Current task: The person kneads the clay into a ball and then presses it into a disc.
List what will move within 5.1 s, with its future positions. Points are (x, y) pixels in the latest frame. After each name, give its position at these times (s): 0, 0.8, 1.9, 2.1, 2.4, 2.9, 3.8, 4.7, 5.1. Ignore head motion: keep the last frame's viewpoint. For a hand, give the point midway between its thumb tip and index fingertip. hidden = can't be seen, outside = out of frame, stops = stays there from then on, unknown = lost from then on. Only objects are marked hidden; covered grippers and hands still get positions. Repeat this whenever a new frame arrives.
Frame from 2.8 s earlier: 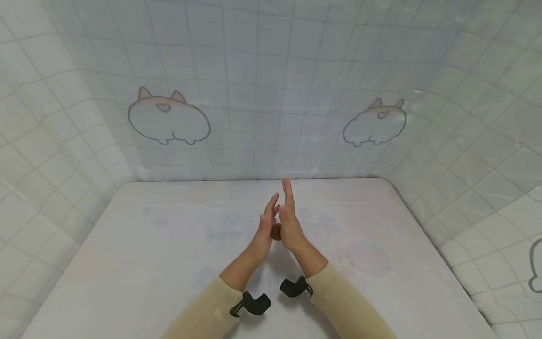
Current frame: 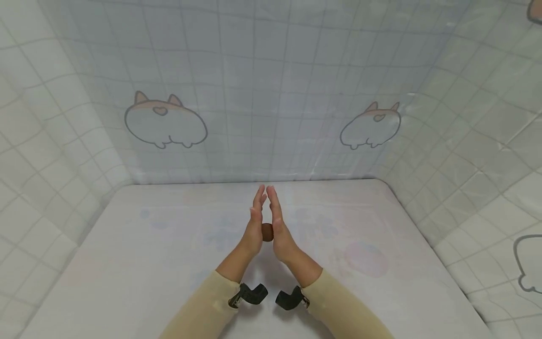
brown clay ball: (268, 233) (274, 237) (275, 238) (277, 238) (274, 236) (272, 231) (276, 234) (272, 230) (271, 233)
left hand: (250, 196) (258, 209) (260, 205) (264, 209) (258, 208) (251, 196) (262, 203) (252, 199) (252, 198)

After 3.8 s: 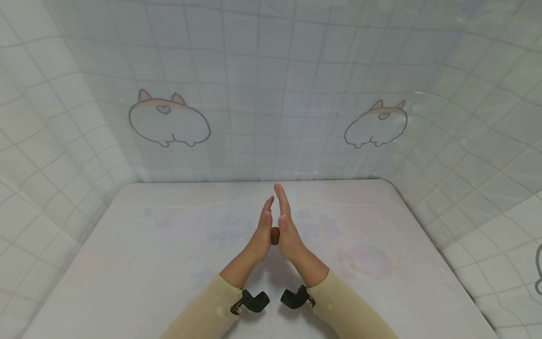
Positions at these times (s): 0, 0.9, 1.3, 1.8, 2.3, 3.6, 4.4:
left hand: (262, 203) (251, 198) (251, 197) (265, 207) (256, 203) (261, 206) (246, 201)
right hand: (274, 201) (267, 200) (268, 207) (278, 194) (270, 199) (277, 201) (265, 209)

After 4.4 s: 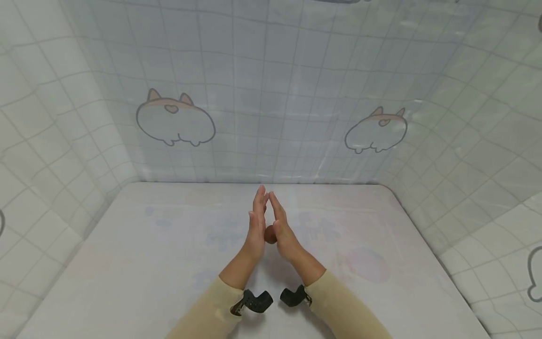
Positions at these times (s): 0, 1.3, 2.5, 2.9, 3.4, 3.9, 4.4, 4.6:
left hand: (249, 198) (265, 207) (254, 195) (264, 205) (260, 205) (247, 196) (261, 204) (263, 206)
right hand: (267, 207) (274, 199) (270, 214) (278, 201) (272, 200) (265, 214) (271, 203) (275, 196)

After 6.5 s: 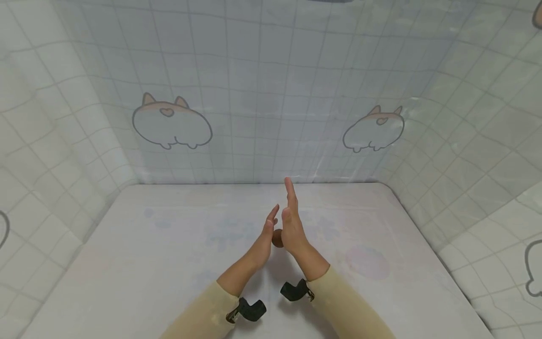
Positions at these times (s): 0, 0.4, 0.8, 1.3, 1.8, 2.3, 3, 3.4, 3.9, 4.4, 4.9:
left hand: (266, 212) (260, 209) (249, 201) (251, 198) (261, 208) (263, 210) (251, 200) (251, 198) (262, 205) (263, 208) (255, 203)
right hand: (280, 195) (275, 196) (268, 206) (264, 218) (270, 207) (272, 195) (266, 208) (266, 217) (277, 210) (278, 202) (271, 213)

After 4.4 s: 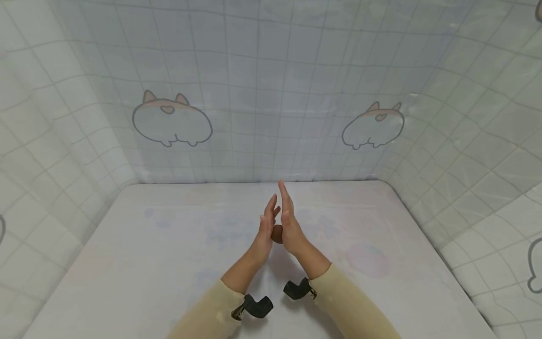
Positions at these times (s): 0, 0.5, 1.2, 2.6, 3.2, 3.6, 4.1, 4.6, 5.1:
brown clay ball: (277, 234) (272, 235) (277, 235) (269, 234) (279, 232) (277, 233) (273, 235) (266, 236) (273, 235)
left hand: (261, 204) (253, 199) (261, 205) (252, 191) (268, 204) (262, 206) (255, 200) (246, 191) (259, 200)
right hand: (276, 197) (269, 208) (275, 198) (267, 215) (281, 195) (277, 194) (269, 208) (263, 221) (269, 208)

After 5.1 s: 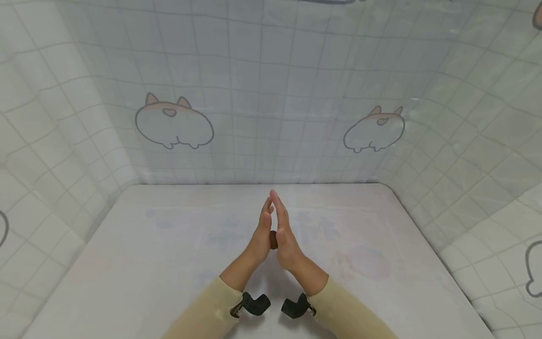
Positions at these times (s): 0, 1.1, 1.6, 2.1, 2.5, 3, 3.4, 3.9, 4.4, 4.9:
left hand: (260, 204) (253, 197) (262, 207) (264, 211) (254, 206) (246, 197) (255, 204) (244, 200) (254, 202) (261, 209)
right hand: (270, 213) (266, 221) (271, 216) (276, 205) (271, 212) (268, 219) (270, 209) (264, 213) (268, 215) (275, 202)

